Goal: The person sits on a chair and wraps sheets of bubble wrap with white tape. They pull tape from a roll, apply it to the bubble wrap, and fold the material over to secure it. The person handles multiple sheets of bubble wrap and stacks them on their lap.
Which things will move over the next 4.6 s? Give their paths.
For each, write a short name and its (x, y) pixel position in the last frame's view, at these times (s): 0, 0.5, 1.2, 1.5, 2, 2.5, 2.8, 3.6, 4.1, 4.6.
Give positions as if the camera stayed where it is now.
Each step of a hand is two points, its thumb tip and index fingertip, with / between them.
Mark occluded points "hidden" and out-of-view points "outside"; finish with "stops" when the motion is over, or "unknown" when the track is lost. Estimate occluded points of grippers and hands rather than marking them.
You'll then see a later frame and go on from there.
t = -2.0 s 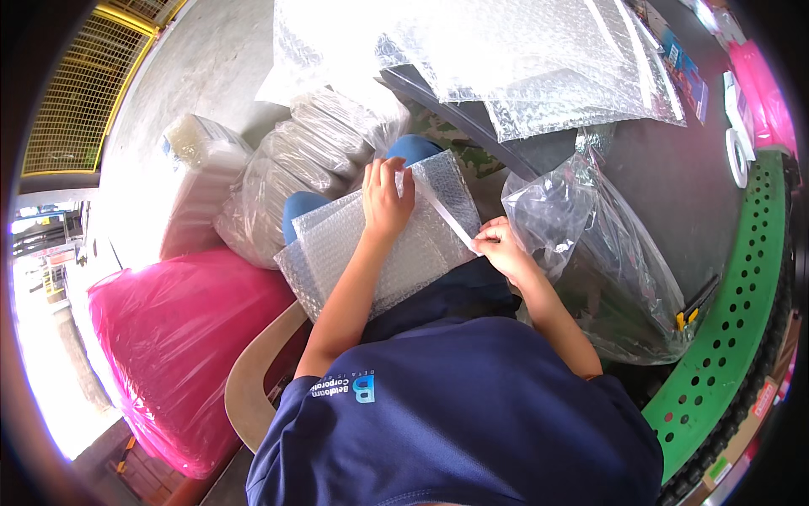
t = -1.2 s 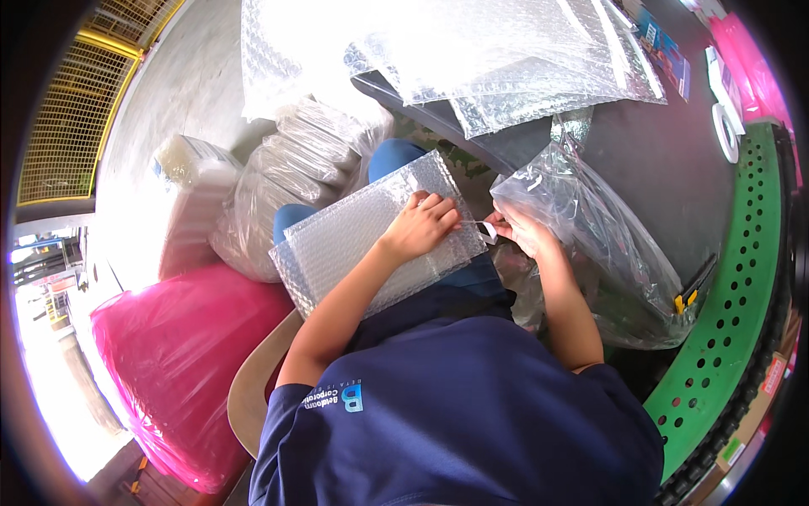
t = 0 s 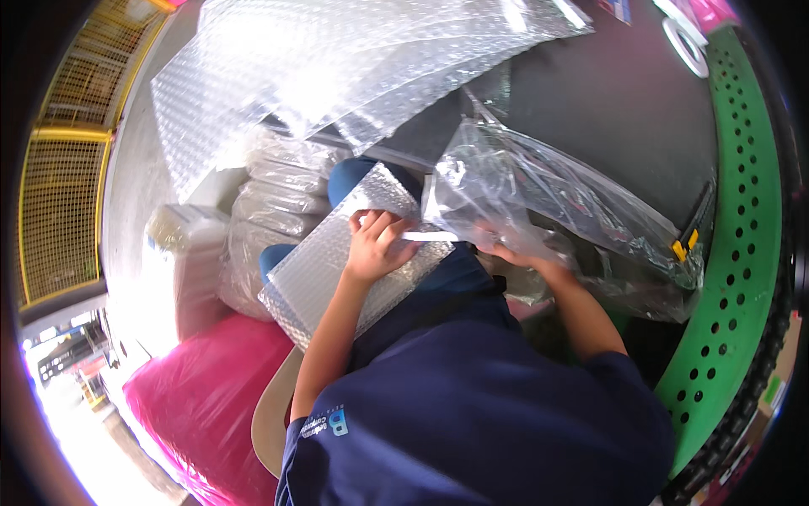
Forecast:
bubble wrap sheet: (356, 254) (345, 254) (344, 253) (343, 253) (342, 255) (344, 255) (343, 257) (340, 259) (345, 265) (343, 267)
white tape strip: (432, 237) (443, 260) (423, 251) (423, 252) (424, 250) (433, 245) (433, 246) (443, 261) (448, 249) (445, 148)
left hand: (415, 242)/(408, 222) (395, 227)/(373, 181) (393, 226)/(369, 182) (388, 225)/(354, 183) (384, 225)/(377, 206) (387, 222)/(379, 201) (405, 236)/(373, 200) (377, 231)/(340, 199) (423, 249)/(361, 208) (419, 249)/(361, 213)
right hand: (482, 246)/(475, 230) (491, 306)/(504, 308) (460, 312)/(480, 315) (474, 301)/(496, 323) (467, 293)/(488, 314) (480, 284)/(496, 305) (480, 281)/(496, 301) (485, 284)/(503, 305) (484, 258)/(498, 291) (575, 207)/(565, 263)

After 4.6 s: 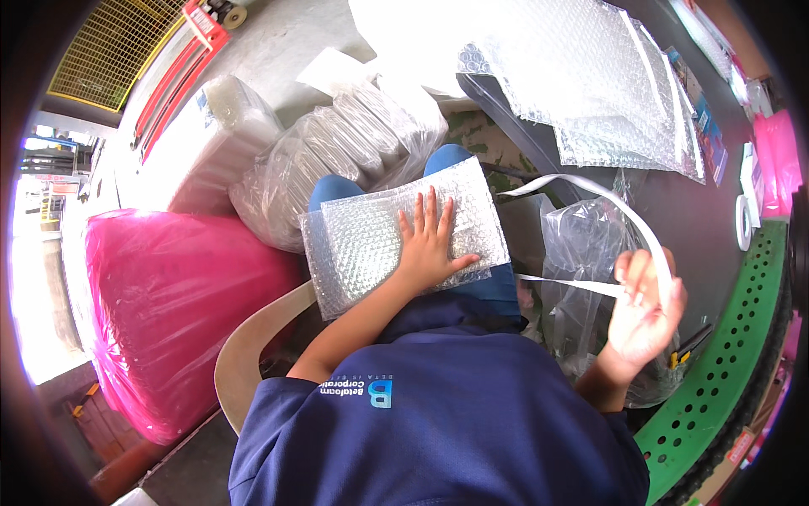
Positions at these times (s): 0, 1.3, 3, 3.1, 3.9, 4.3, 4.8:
bubble wrap sheet: (411, 237) (381, 245) (378, 235) (378, 235) (378, 235) (378, 235) (399, 221)
white tape strip: (619, 202) (518, 242) (448, 246) (449, 247) (457, 250) (458, 254) (484, 238)
left hand: (476, 259)/(445, 200) (433, 201)/(409, 191) (402, 167)/(403, 169) (404, 168)/(405, 169) (431, 171)/(427, 173) (439, 178)/(436, 179) (469, 157)/(466, 159)
right hand: (680, 281)/(650, 315) (571, 296)/(559, 316) (488, 325)/(493, 338) (488, 326)/(493, 338) (478, 330)/(484, 342) (473, 333)/(480, 345) (484, 320)/(496, 337)

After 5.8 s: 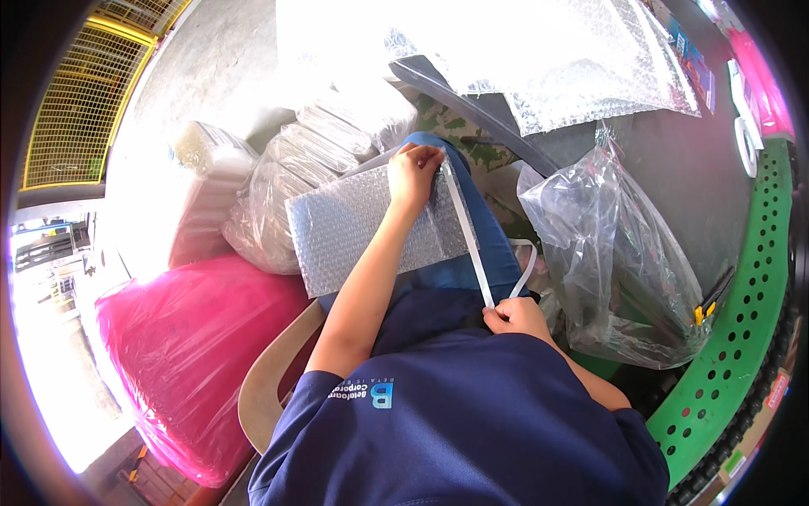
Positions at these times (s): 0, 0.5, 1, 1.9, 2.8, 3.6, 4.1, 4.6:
white tape strip: (469, 233) (472, 235) (470, 242) (469, 237) (474, 239) (486, 244) (487, 244) (521, 261)
left hand: (441, 156)/(437, 152) (441, 153)/(434, 144) (466, 204)/(441, 154) (463, 189)/(443, 159) (470, 222)/(450, 177) (467, 238)/(473, 229) (465, 241)/(469, 234) (463, 257)/(468, 240)
right hand: (485, 312)/(495, 327) (487, 309)/(497, 323) (487, 310)/(498, 323) (482, 307)/(494, 321) (486, 293)/(498, 315) (477, 251)/(489, 236) (476, 237)/(481, 236) (517, 216)/(515, 220)

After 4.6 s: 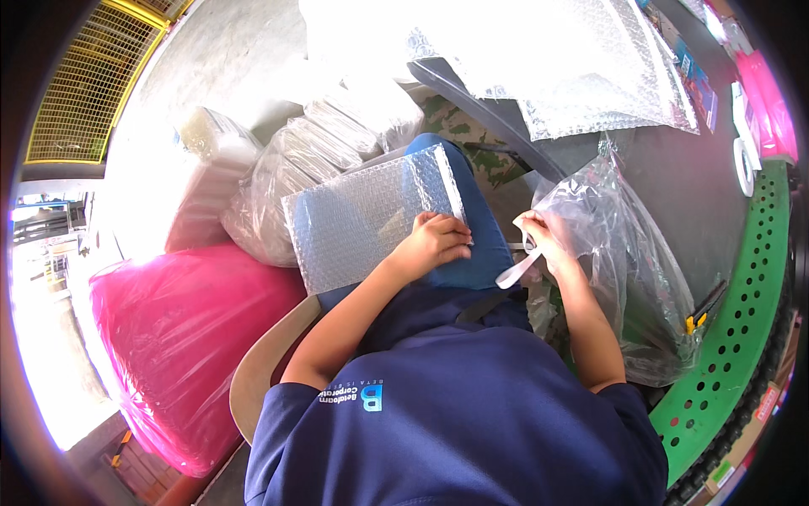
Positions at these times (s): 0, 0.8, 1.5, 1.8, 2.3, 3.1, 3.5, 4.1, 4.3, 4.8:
white tape roll: hidden hidden hidden hidden hidden (468, 248) (468, 248) (475, 199) (478, 181) (428, 163)
white tape strip: (518, 266) (517, 225) (462, 238) (455, 220) (366, 255) (308, 260) (294, 241) (302, 230) (297, 230) (302, 224)
left hand: (462, 258)/(468, 242) outside (441, 253)/(452, 241) (387, 229)/(383, 226) (230, 260)/(245, 225) (270, 278)/(271, 274) (279, 246)/(289, 237) (282, 233)/(289, 228) (282, 235)/(288, 228) (292, 232)/(295, 225)
right hand: (517, 222)/(515, 226) (605, 244)/(511, 193) (462, 250)/(463, 214) (521, 192)/(480, 177) (484, 222)/(486, 224) (475, 209)/(478, 212) (476, 213)/(476, 217) (479, 208)/(476, 209) (479, 188)/(475, 190) (442, 199)/(431, 179)

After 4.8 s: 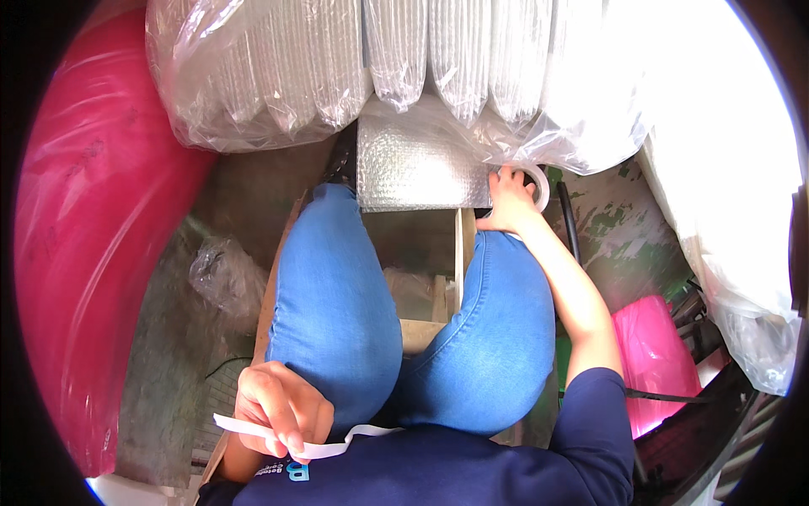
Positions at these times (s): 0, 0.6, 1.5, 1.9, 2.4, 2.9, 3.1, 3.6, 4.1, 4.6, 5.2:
bubble wrap sheet: (423, 167) (433, 153) outside outside outside outside outside outside outside (410, 490) outside
white tape roll: (526, 187) (543, 177) (544, 462) outside outside (562, 501) (568, 497) stops
white tape strip: (310, 449) (310, 457) outside outside outside (420, 429) (418, 478) (412, 505) outside outside (448, 479)
right hand: (484, 224)/(500, 179) (511, 190)/(500, 163) outside outside outside outside outside outside/(427, 499) outside outside (473, 483)/(455, 475)

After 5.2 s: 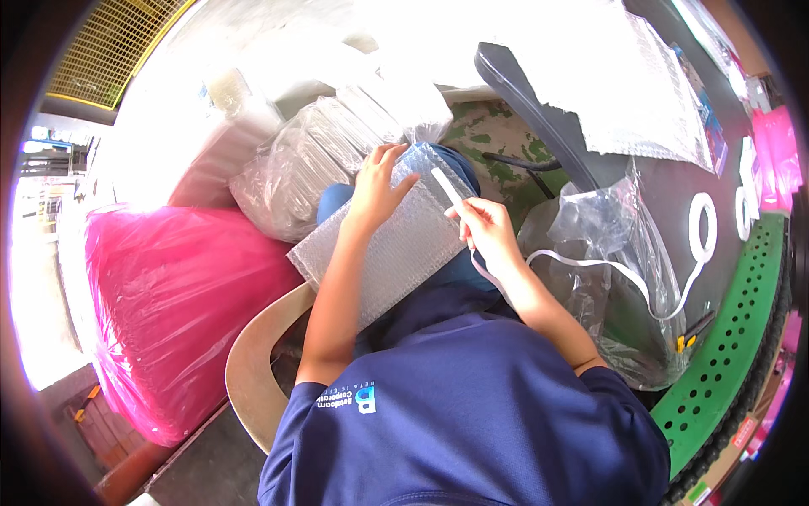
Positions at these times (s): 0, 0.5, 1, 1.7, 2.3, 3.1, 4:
white tape strip: (474, 247) (471, 233) (472, 235) (479, 222) (554, 263) (557, 269) (566, 269)
left hand: (412, 180)/(402, 149) (421, 186)/(409, 163) (424, 187)/(428, 164) (425, 186)/(432, 168) (485, 245)/(490, 235) (481, 240)/(483, 231) (481, 240)/(482, 228)
right hand: (459, 207)/(450, 219) (438, 174)/(438, 188) (438, 177)/(437, 190) (488, 234)/(488, 246) (489, 240)/(489, 252) (486, 247)/(496, 249) (497, 235)/(499, 240)

